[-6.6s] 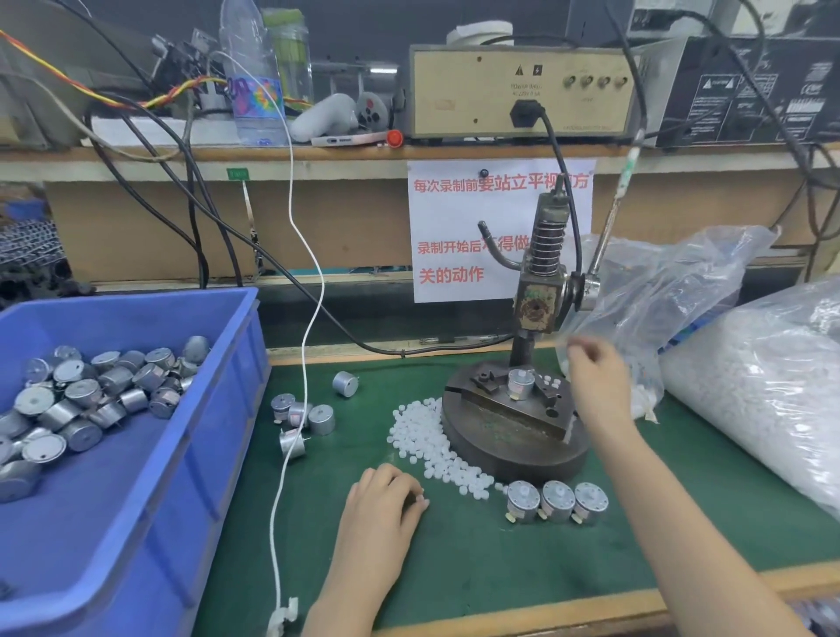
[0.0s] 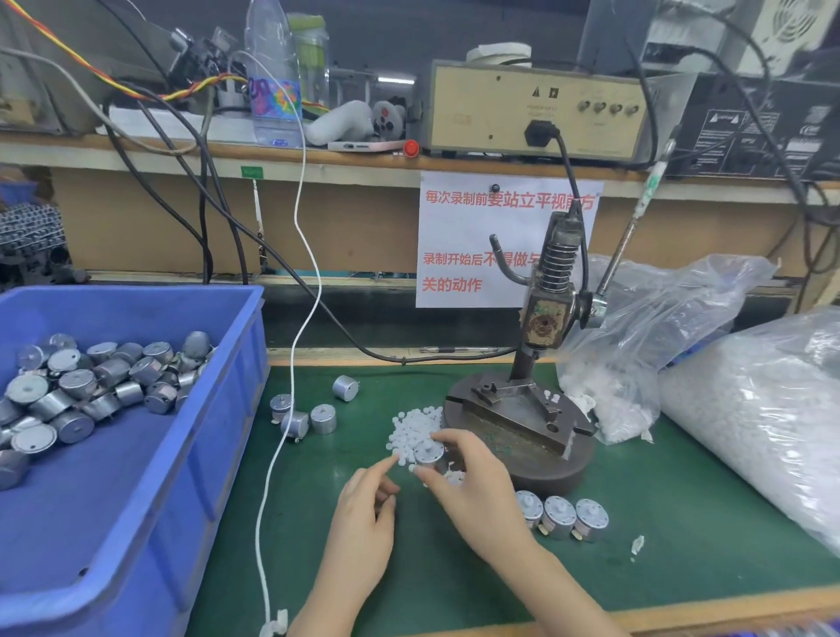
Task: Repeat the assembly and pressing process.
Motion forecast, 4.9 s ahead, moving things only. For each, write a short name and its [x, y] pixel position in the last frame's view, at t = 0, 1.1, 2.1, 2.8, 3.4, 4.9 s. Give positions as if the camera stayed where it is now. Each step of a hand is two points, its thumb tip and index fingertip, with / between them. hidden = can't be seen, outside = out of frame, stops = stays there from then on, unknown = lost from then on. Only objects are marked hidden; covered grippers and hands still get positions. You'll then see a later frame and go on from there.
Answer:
metal press lever: [638, 218] [638, 218] [669, 272] [635, 220] stops
small silver motor: [430, 457] [523, 397] [523, 397] [521, 395] [486, 462] [547, 539]
left hand: [407, 405]/[423, 361] [394, 496]/[412, 481] [396, 494]/[414, 488] [397, 497]/[417, 493] [406, 494]/[414, 465] [415, 497]/[423, 466]
right hand: [416, 464]/[427, 434] [557, 373]/[579, 334] [599, 284]/[603, 294] [518, 393]/[526, 381] [469, 467]/[480, 444] [505, 548]/[502, 509]

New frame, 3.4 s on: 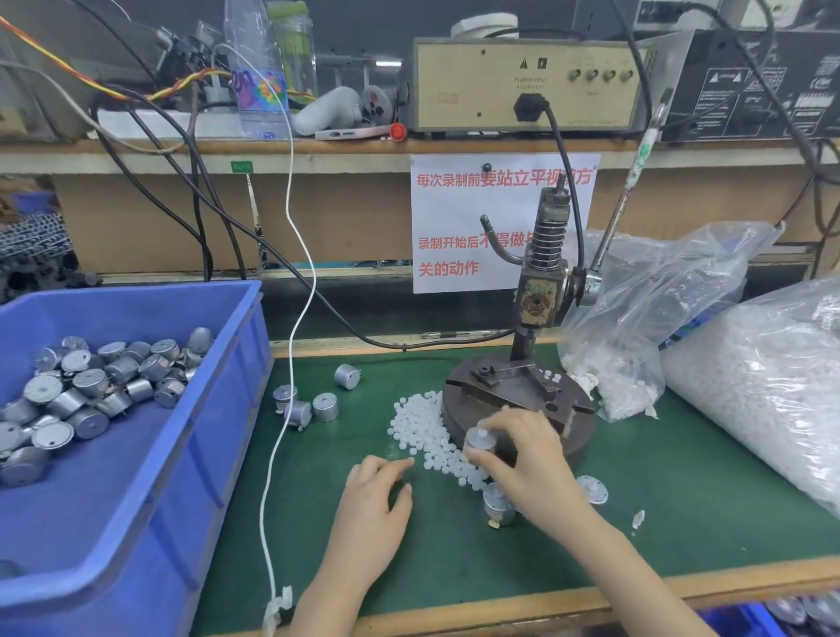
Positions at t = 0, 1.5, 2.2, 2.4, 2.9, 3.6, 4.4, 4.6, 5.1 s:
small silver motor: [499, 504] [512, 499] [559, 487] stops
small silver motor: [480, 443] [544, 515] [583, 510] [594, 509] stops
small silver motor: [592, 493] [592, 493] [648, 486] stops
small silver motor: [325, 407] [325, 407] [325, 407] [325, 407] [343, 411] [368, 416] [430, 466] [428, 469] [419, 474]
left hand: [406, 477]/[414, 449] [415, 479]/[423, 449] [418, 476]/[425, 443] [420, 475]/[427, 442] [393, 488]/[382, 453] [436, 487]/[441, 482] [398, 480]/[405, 457] [340, 463]/[346, 437] [325, 383]/[322, 353]
right hand: [466, 448]/[477, 426] [505, 526]/[501, 488] [545, 515]/[542, 465] [479, 478]/[479, 431] [319, 425]/[312, 375] [360, 414]/[365, 380] [420, 463]/[413, 433] [425, 459]/[412, 436] [412, 463]/[402, 426]

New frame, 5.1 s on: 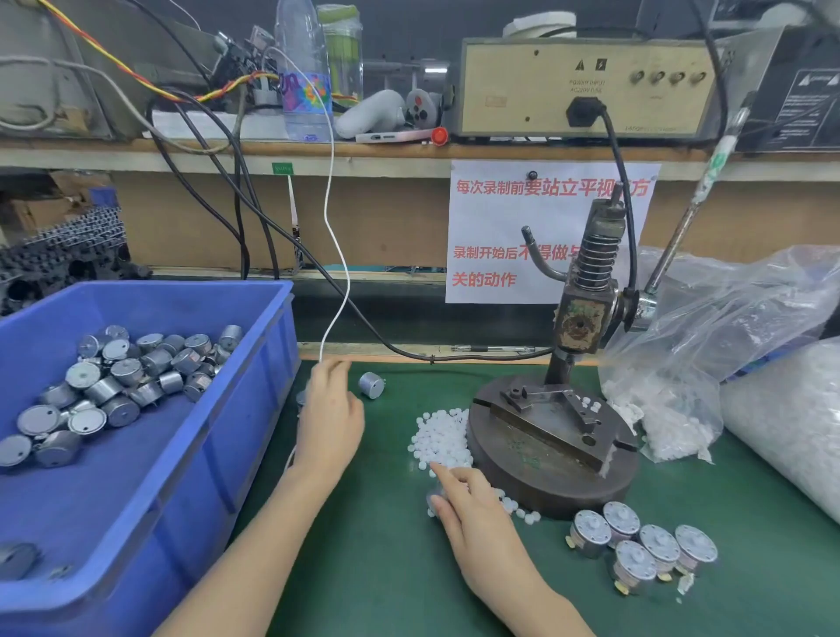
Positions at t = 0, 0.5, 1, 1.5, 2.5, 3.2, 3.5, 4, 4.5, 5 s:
metal press lever: [696, 202] [696, 202] [696, 202] [696, 202] [696, 202] [696, 202] [696, 202] [696, 202] [693, 203] [728, 265]
small silver motor: [437, 500] [450, 484] [440, 487] [449, 484] [471, 477] [470, 480] [538, 427] [559, 403] [558, 409] [558, 409]
small silver motor: [371, 385] [371, 385] [371, 385] [375, 388] [383, 444] stops
left hand: [347, 392]/[347, 360] [338, 403]/[317, 393] [384, 411]/[367, 412] [378, 390]/[379, 384] [464, 458]/[476, 477] [460, 482]/[468, 461] [428, 462]/[440, 459] [426, 466]/[445, 470] stops
right hand: [431, 487]/[422, 445] [422, 489]/[412, 453] [418, 495]/[410, 456] [422, 492]/[417, 452] [459, 487]/[460, 464] [456, 499]/[462, 443] [516, 434]/[529, 404] [541, 400]/[569, 386] [640, 275]/[673, 241] [641, 293]/[655, 295]

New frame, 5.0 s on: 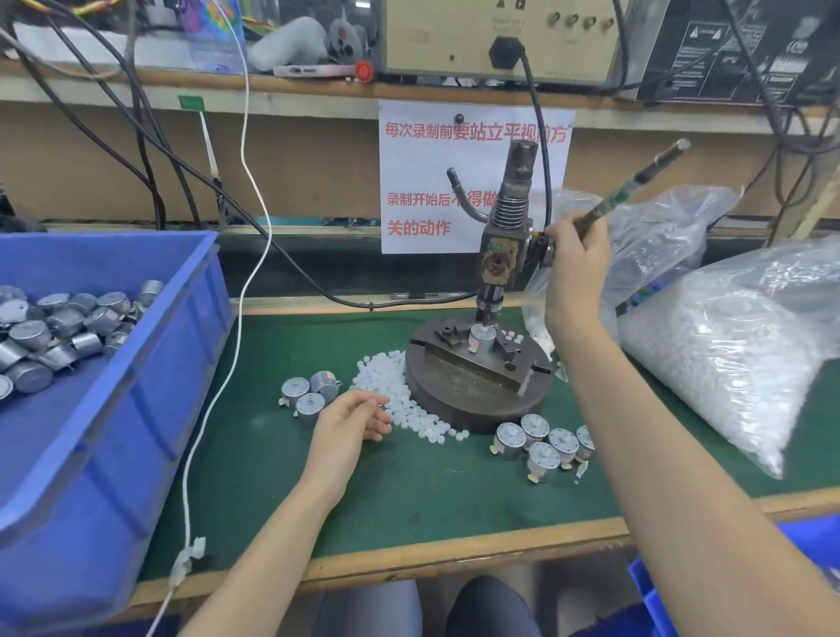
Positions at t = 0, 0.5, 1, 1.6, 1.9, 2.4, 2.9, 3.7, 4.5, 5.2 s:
metal press lever: [617, 198] [594, 146] stops
small silver motor: [482, 338] [481, 336] [462, 415] [486, 452] stops
small silver motor: [310, 407] [310, 407] [312, 406] [361, 402] [394, 410] [410, 396] [426, 399] [422, 404] [396, 422] [385, 422]
left hand: [368, 403]/[388, 402] [355, 415]/[363, 408] [319, 422]/[303, 411] [377, 408]/[361, 376] [404, 416]/[408, 390] [376, 397]/[387, 397] [412, 423]/[408, 415] [397, 423]/[387, 424] [377, 415]/[381, 425] [359, 416]/[371, 426]
right hand: [550, 227]/[559, 227] [474, 336]/[486, 313] [447, 418]/[450, 390] [397, 427]/[395, 396] [399, 398]/[381, 399] [406, 404]/[411, 382] [433, 394]/[428, 373] [429, 396]/[420, 376] [403, 409]/[396, 386] [387, 409]/[383, 379]

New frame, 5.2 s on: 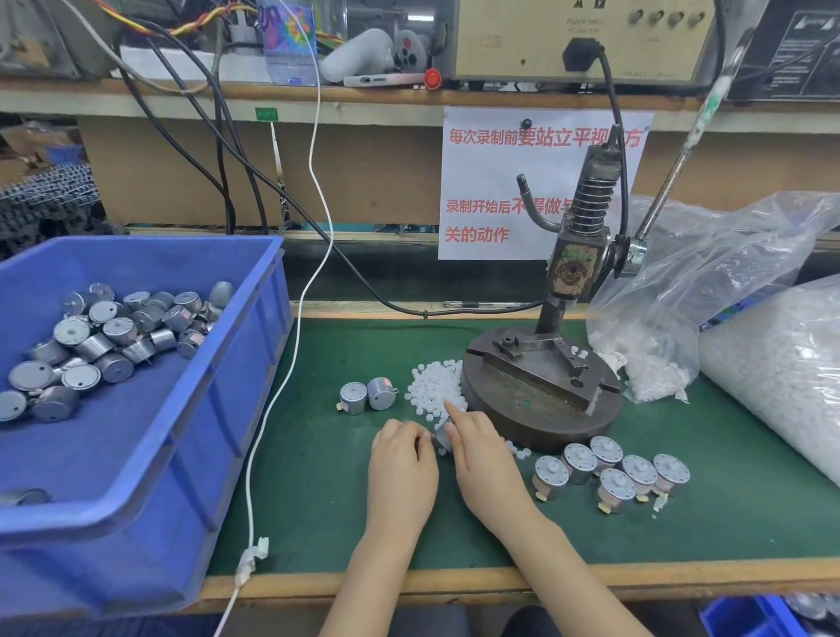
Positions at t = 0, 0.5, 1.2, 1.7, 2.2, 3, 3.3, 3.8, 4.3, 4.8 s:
metal press lever: [686, 148] [686, 148] [686, 148] [686, 148] [686, 148] [686, 148] [686, 148] [686, 148] [686, 148] [710, 165]
small silver motor: [444, 435] [438, 437] [441, 433] [443, 430] [458, 431] [445, 427] [468, 390] [547, 349] stops
left hand: [416, 426]/[428, 437] [417, 426]/[426, 439] [415, 429]/[422, 442] [433, 438]/[444, 420] [466, 446]/[458, 411] [431, 422]/[438, 403] [419, 420]/[435, 407] [424, 428]/[441, 419] [443, 440]/[455, 420] [441, 447]/[483, 419]
right hand: [445, 421]/[441, 389] [433, 429]/[431, 388] [430, 432]/[426, 391] [444, 420]/[435, 394] [467, 408]/[451, 412] [432, 443]/[443, 417] [450, 401]/[460, 372] [535, 352]/[554, 336] [597, 301]/[624, 266] [623, 230]/[646, 211]

